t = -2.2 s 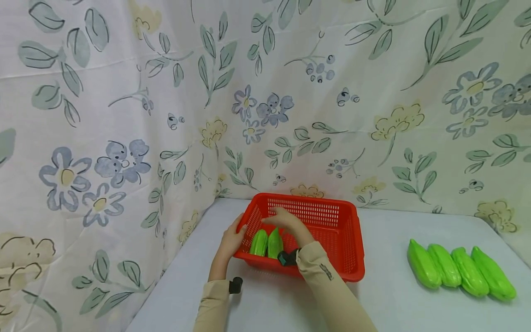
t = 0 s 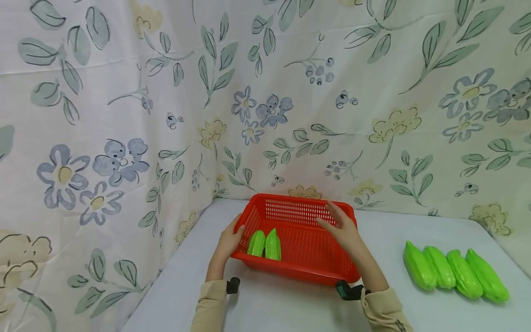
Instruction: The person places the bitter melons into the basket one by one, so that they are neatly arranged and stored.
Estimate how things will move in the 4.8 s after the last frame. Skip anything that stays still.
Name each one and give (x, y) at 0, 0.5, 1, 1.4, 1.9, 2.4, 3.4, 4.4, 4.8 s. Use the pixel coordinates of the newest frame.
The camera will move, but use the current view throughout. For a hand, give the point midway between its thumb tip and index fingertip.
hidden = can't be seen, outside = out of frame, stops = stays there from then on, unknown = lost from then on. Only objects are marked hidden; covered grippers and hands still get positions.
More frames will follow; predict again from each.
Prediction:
green bitter melon: (419, 267) (419, 267) (419, 267) (419, 267) (419, 267) (419, 267) (419, 267) (408, 265) (409, 264)
right hand: (323, 210) (342, 210) (361, 215) (378, 221) (394, 224) (412, 230) (419, 239) (408, 250) (410, 249)

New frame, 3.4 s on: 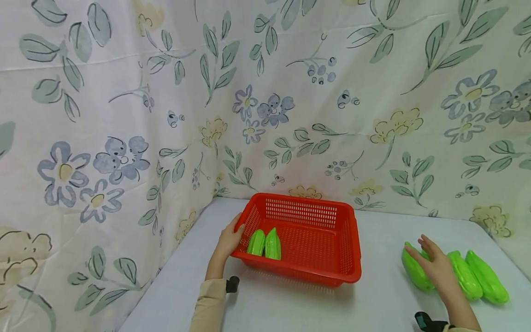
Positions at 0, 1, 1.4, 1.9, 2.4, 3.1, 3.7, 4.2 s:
green bitter melon: (417, 267) (409, 266) (409, 265) (411, 257) (405, 249) (390, 233) (371, 220) (351, 214)
right hand: (419, 240) (409, 251) (410, 250) (412, 243) (406, 235) (391, 221) (368, 208) (347, 201)

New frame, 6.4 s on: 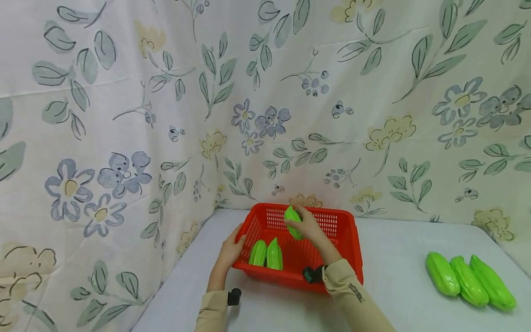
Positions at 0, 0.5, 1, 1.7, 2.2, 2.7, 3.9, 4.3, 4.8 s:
green bitter melon: (295, 222) (292, 224) (289, 227) (287, 236) (286, 244) (287, 248) (290, 253) stops
right hand: (289, 213) (288, 214) (283, 219) (279, 229) (276, 239) (278, 237) (287, 233) (287, 224) (286, 216)

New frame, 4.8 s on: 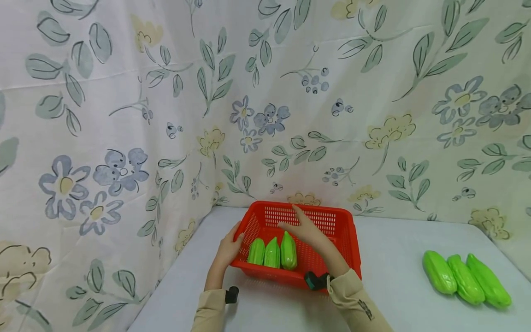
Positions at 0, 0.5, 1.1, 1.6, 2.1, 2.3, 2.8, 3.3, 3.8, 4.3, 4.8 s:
right hand: (285, 214) (292, 212) (311, 213) (332, 217) (361, 222) (370, 223) (402, 227) (424, 232) (432, 240) (433, 247) (436, 248)

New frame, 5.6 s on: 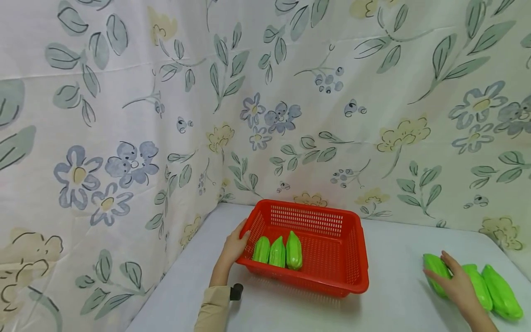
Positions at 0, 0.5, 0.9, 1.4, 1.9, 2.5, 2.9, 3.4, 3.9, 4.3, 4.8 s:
green bitter melon: (438, 275) (439, 275) (436, 268) (435, 260) (431, 250) (425, 235) (416, 224) (404, 213) (388, 203) (374, 200) (358, 195)
right hand: (438, 259) (443, 264) (442, 257) (442, 247) (438, 237) (433, 223) (424, 214) (408, 201) (392, 191) unknown

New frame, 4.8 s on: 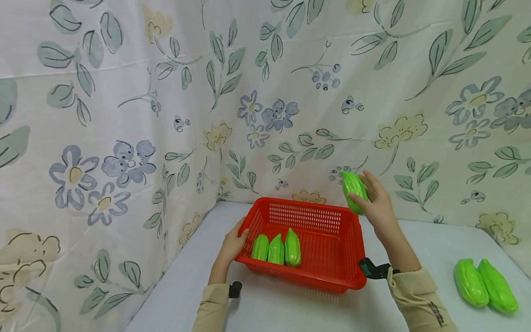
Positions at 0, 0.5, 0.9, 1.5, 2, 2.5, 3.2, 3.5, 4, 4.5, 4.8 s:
green bitter melon: (355, 192) (339, 192) (328, 192) (314, 197) (307, 202) (306, 209) (304, 219) (305, 223) (304, 232) (304, 237) (304, 239)
right hand: (359, 181) (341, 181) (330, 181) (316, 186) (308, 193) (306, 200) (303, 207) (302, 212) (301, 221) (301, 228) (300, 231)

